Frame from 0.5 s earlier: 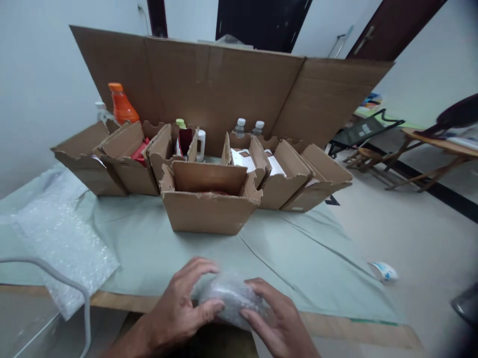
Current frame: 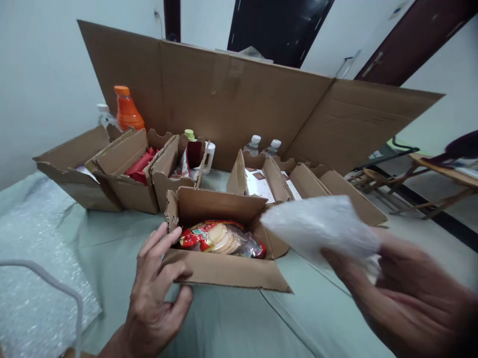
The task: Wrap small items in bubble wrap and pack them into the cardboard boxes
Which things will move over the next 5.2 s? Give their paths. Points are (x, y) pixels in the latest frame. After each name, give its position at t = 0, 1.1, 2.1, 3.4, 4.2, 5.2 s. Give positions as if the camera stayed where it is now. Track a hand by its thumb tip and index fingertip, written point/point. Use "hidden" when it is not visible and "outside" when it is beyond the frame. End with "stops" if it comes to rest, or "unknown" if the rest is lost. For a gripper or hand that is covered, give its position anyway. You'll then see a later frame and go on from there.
rolled bubble wrap bundle: (321, 229) (193, 215) (174, 247) (206, 192) hidden hidden
cardboard box with cracker packet: (223, 244) (225, 235) (210, 264) (215, 195) (218, 171) (218, 171)
cardboard box with red and white pouch: (179, 171) (179, 171) (179, 171) (179, 171) (179, 171) (212, 304)
left hand: (180, 272)/(190, 275) (173, 252)/(155, 217) (173, 305)/(145, 262) (228, 249)/(216, 216) (146, 305)/(155, 289) (147, 322)/(135, 274)
right hand: (326, 247)/(335, 227) (288, 272)/(289, 246) (256, 281)/(256, 253) (232, 229)/(225, 223) (187, 207)/(190, 180) outside/(297, 303)

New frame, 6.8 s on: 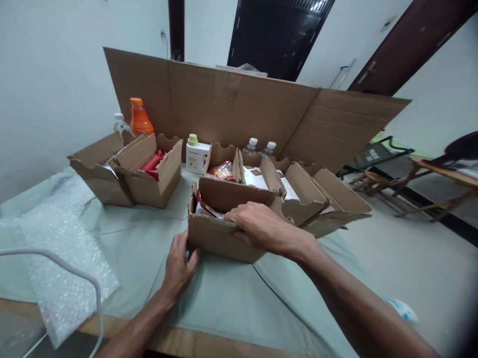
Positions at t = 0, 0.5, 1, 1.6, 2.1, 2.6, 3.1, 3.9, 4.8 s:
bubble wrap strip: (67, 271) (67, 271) (51, 262) (84, 306) (134, 329) (142, 291) (149, 273) (148, 268) (149, 272)
left hand: (195, 248)/(196, 230) (160, 286)/(168, 264) (38, 320)/(51, 310) (37, 290)/(60, 275) (136, 255)/(140, 225) (90, 345)/(117, 286) (126, 298)/(134, 274) (123, 297)/(125, 265) (124, 301)/(132, 283)
right hand: (237, 229)/(233, 229) (192, 277)/(184, 275) (107, 283)/(101, 286) (112, 333)/(81, 357) outside (163, 345)/outside (157, 304)/(168, 266) (153, 322)/(141, 310) (163, 310)/(152, 302)

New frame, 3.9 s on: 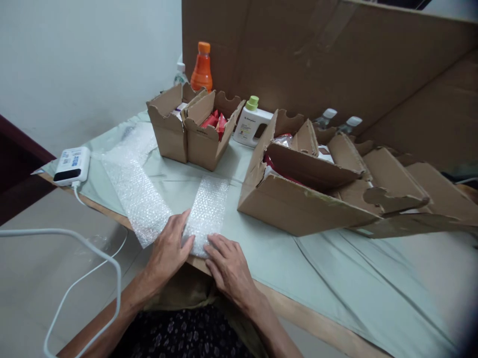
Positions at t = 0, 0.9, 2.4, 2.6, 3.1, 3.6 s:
bubble wrap strip: (206, 219) (208, 221) (211, 223) (212, 218) (227, 258) (407, 240)
left hand: (188, 234)/(190, 211) (189, 237)/(193, 227) (197, 224)/(199, 213) (193, 230)/(189, 215) (217, 261)/(219, 231) (245, 228)/(244, 198)
right hand: (210, 259)/(201, 247) (223, 253)/(216, 244) (218, 245)/(213, 230) (221, 233)/(216, 221) (231, 275)/(238, 234) (389, 250)/(393, 233)

